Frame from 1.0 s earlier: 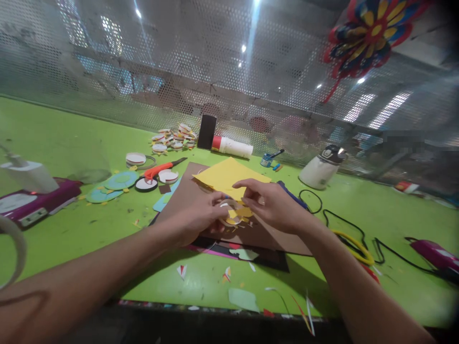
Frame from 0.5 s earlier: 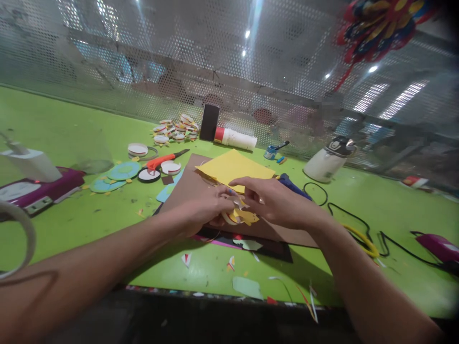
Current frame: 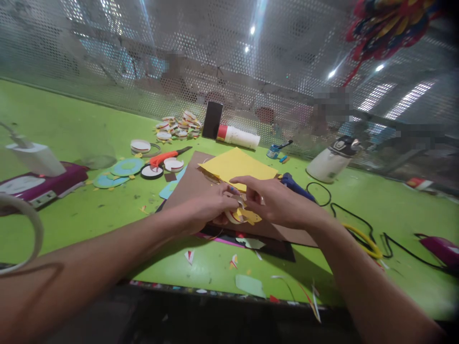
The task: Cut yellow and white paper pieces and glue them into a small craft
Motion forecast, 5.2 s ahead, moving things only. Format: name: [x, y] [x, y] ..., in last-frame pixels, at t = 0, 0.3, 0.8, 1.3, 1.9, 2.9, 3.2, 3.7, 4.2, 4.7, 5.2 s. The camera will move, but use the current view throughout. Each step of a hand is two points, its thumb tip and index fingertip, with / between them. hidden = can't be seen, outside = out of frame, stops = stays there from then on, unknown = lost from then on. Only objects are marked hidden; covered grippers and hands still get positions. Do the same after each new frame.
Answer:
left hand: [241, 211]/[244, 198] [241, 210]/[243, 198] [240, 211]/[245, 198] [240, 212]/[246, 196] [241, 201]/[241, 191] [242, 205]/[241, 195] stops
right hand: [245, 199]/[230, 185] [245, 200]/[231, 184] [245, 201]/[229, 185] [242, 202]/[229, 188] [256, 189]/[257, 193] [250, 197]/[249, 201] [249, 198]/[249, 202] [251, 192]/[250, 193] [250, 192]/[250, 199] stops

